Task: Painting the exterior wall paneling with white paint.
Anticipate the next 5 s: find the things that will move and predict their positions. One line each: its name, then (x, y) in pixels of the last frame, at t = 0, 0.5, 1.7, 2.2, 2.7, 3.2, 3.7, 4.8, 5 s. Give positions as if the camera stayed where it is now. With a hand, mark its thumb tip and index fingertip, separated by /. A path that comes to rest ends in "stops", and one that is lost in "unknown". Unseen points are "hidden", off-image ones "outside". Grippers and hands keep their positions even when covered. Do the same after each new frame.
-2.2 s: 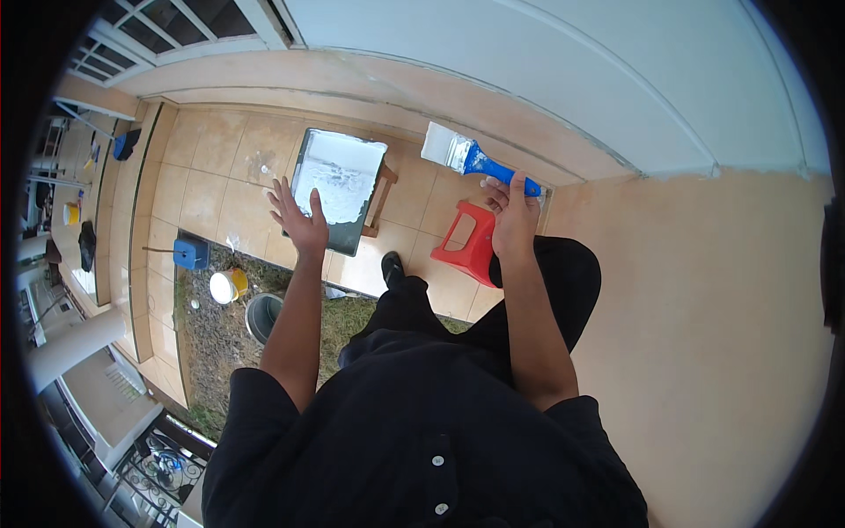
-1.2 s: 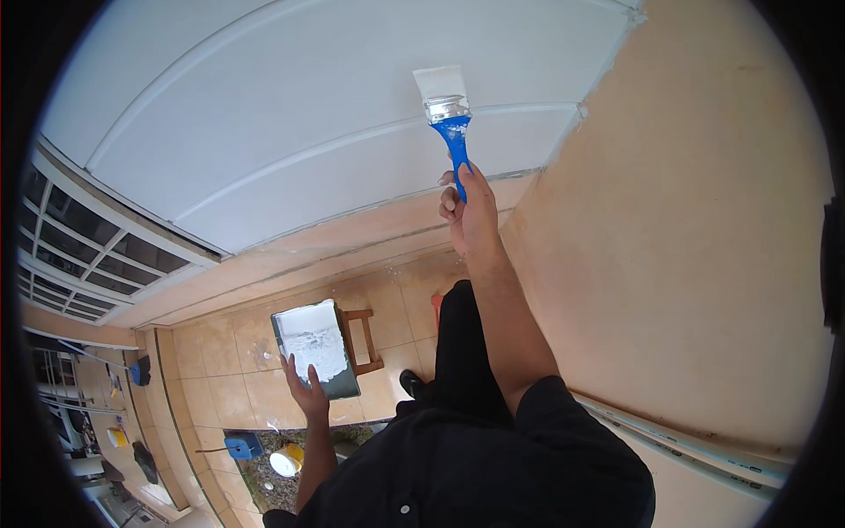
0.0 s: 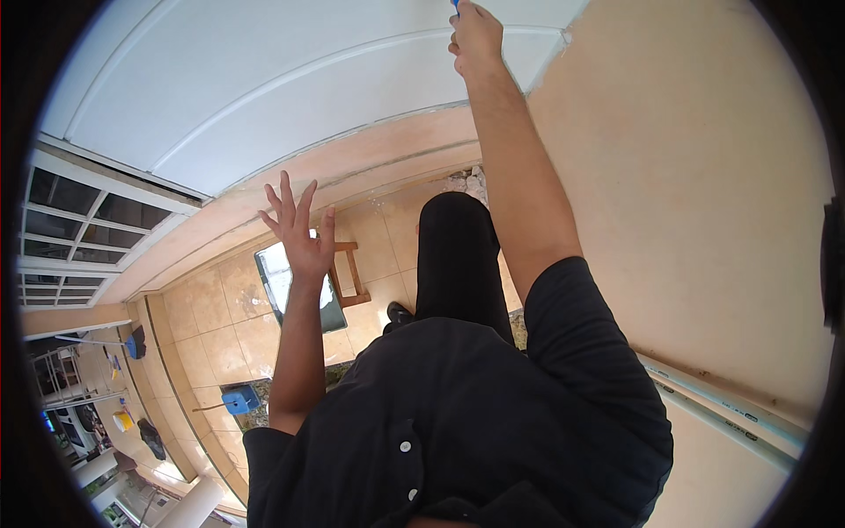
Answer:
blue-handled paintbrush: (456, 3) hidden (450, 48) (462, 60) outside outside (376, 107) (291, 257) (289, 254)
left hand: (327, 208)/(314, 181) (300, 232)/(291, 213) (305, 227)/(288, 202) (312, 228)/(299, 203) (312, 236)/(304, 218) (308, 238)/(302, 220) (296, 259)/(277, 243) (302, 324)/(283, 336) (300, 322)/(281, 334)
right hand: (462, 3)/(452, 12) outside (455, 50)/(448, 55) (471, 58)/(462, 64) (440, 1)/(428, 5) outside (390, 120)/(384, 126) (282, 254)/(292, 246) (282, 247)/(291, 241)

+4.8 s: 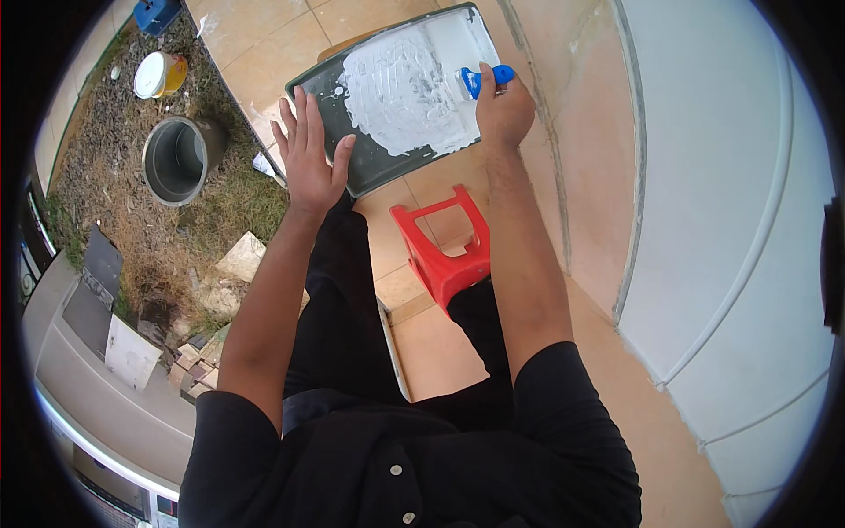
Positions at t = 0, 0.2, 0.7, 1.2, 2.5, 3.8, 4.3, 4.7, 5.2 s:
blue-handled paintbrush: (475, 82) (481, 80) (489, 92) (496, 99) (616, 174) (702, 478) (728, 515) hidden hidden
left hand: (352, 135)/(311, 95) (356, 127)/(316, 88) (368, 129)/(339, 86) (351, 144)/(323, 107) (343, 128)/(317, 73) unknown
right hand: (486, 69)/(494, 83) (502, 71)/(505, 84) (516, 92)/(511, 99) (529, 113)/(517, 113) (610, 216)/(607, 204) (679, 485)/(690, 486) (721, 505)/(733, 505) unknown

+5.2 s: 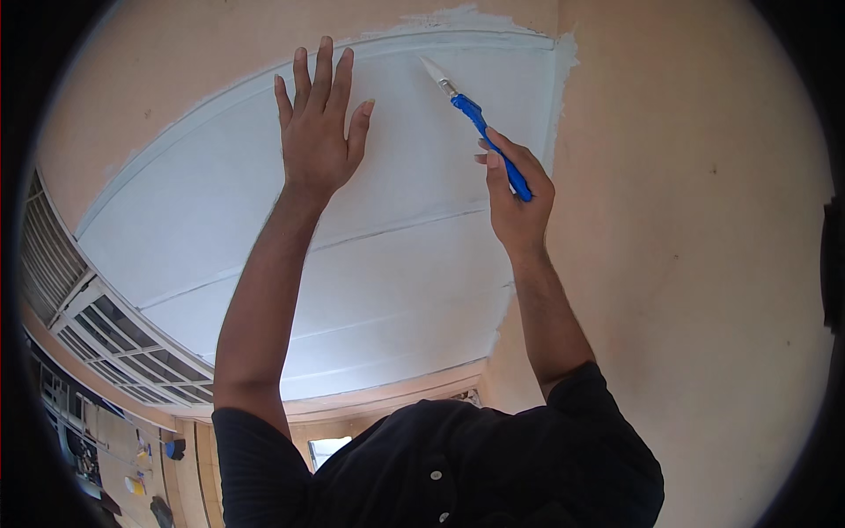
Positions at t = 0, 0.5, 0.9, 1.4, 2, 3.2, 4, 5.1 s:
blue-handled paintbrush: (469, 108) (469, 171) (466, 142) (493, 218) (530, 103) (527, 128) (570, 67) (455, 203)
right hand: (492, 157)/(492, 132) (469, 215)/(471, 192) (485, 163)/(488, 150) (502, 241)/(501, 224) (538, 142)/(540, 126) (546, 146)/(548, 139) (522, 61)/(526, 56) (462, 216)/(468, 205)

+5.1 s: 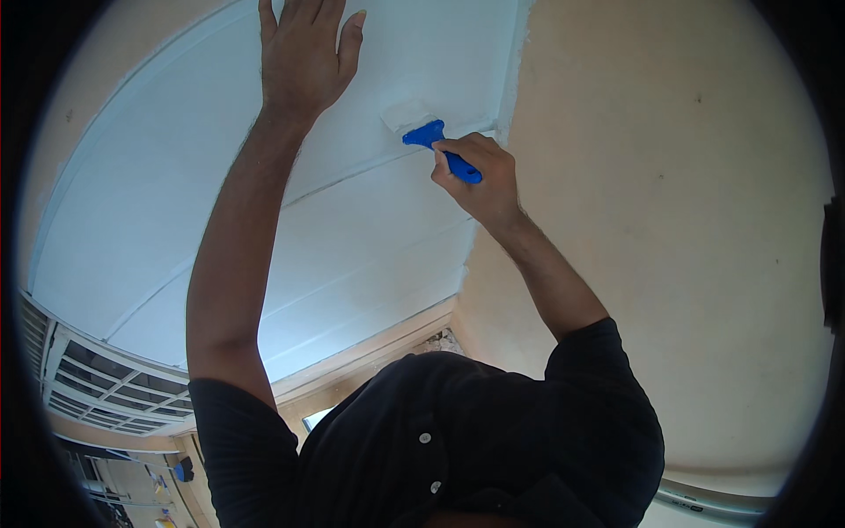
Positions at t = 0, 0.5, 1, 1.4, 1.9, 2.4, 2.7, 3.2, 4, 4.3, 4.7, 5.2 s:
blue-handled paintbrush: (426, 135) (472, 3) (409, 147) (363, 34) (357, 44) (382, 200) (407, 24) (407, 176) (407, 44) (404, 28) (441, 38) (457, 177)
left hand: (353, 15)/outside (347, 18)/outside outside unknown
right hand: (435, 147)/(441, 135) outside (418, 150)/(424, 140) (371, 75)/(374, 54) (369, 46)/(378, 31) (391, 206)/(392, 195) (354, 46)/(358, 12) (420, 201)/(417, 178) (430, 74)/(438, 55) (426, 76)/(429, 51) (467, 50)/(473, 30) (470, 187)/(470, 170)

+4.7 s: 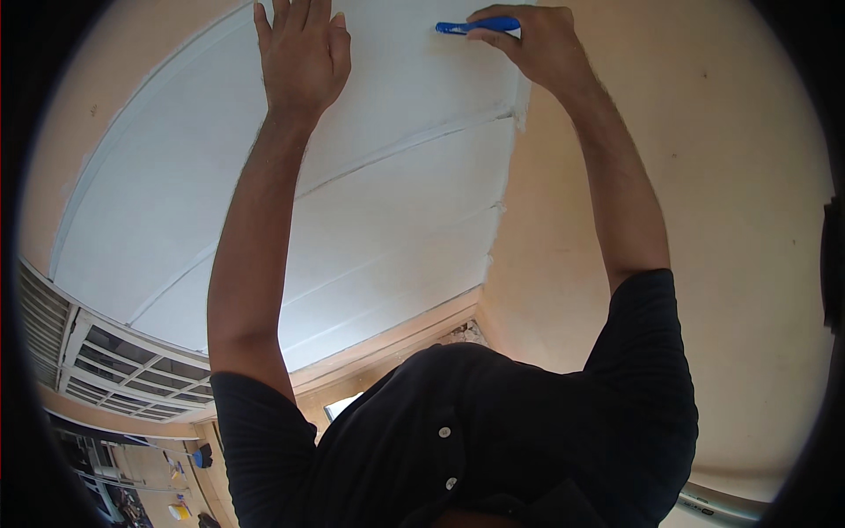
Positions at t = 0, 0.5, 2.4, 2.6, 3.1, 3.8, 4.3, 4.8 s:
blue-handled paintbrush: (457, 28) (478, 162) hidden (522, 64) (515, 79) (507, 97) (462, 50) (457, 108)
left hand: (337, 16)/outside (347, 23)/outside (409, 16)/outside (409, 25)/outside (418, 16)/outside (411, 31)/outside unknown
right hand: (482, 38)/(487, 20) (491, 173)/(490, 156) (557, 4)/outside (540, 94)/(541, 77) outside (523, 105)/(522, 94) (488, 88)/(484, 69) (496, 11)/outside

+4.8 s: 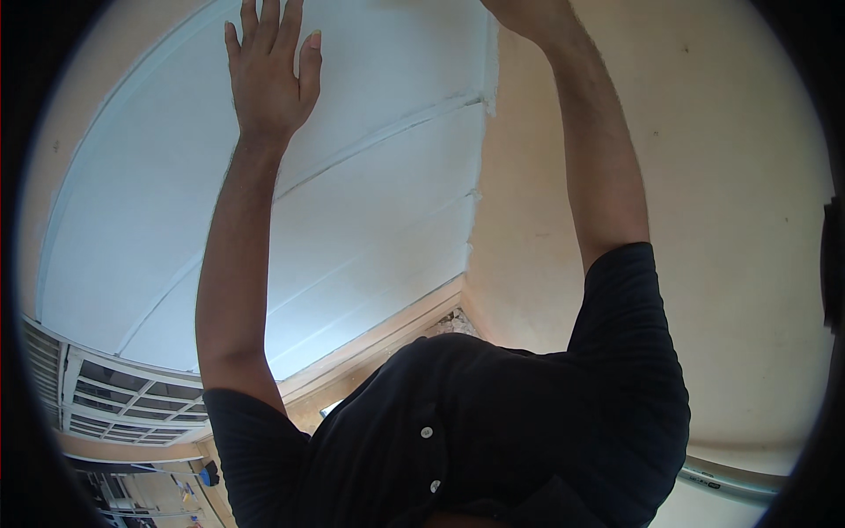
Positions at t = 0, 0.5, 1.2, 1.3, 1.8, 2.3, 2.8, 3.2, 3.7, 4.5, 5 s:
blue-handled paintbrush: (416, 98) (416, 151) (364, 123) (379, 158) outside (331, 105) (339, 116) (342, 118) (348, 62) (317, 90) (270, 24)
right hand: outside (438, 169)/(431, 153) (397, 141)/(378, 133) (400, 172)/(390, 159) (327, 4)/outside (333, 95)/(332, 79) (361, 151)/(351, 140) (366, 128)/(359, 110) (372, 101)/(362, 86) (344, 120)/(335, 109) (278, 1)/outside

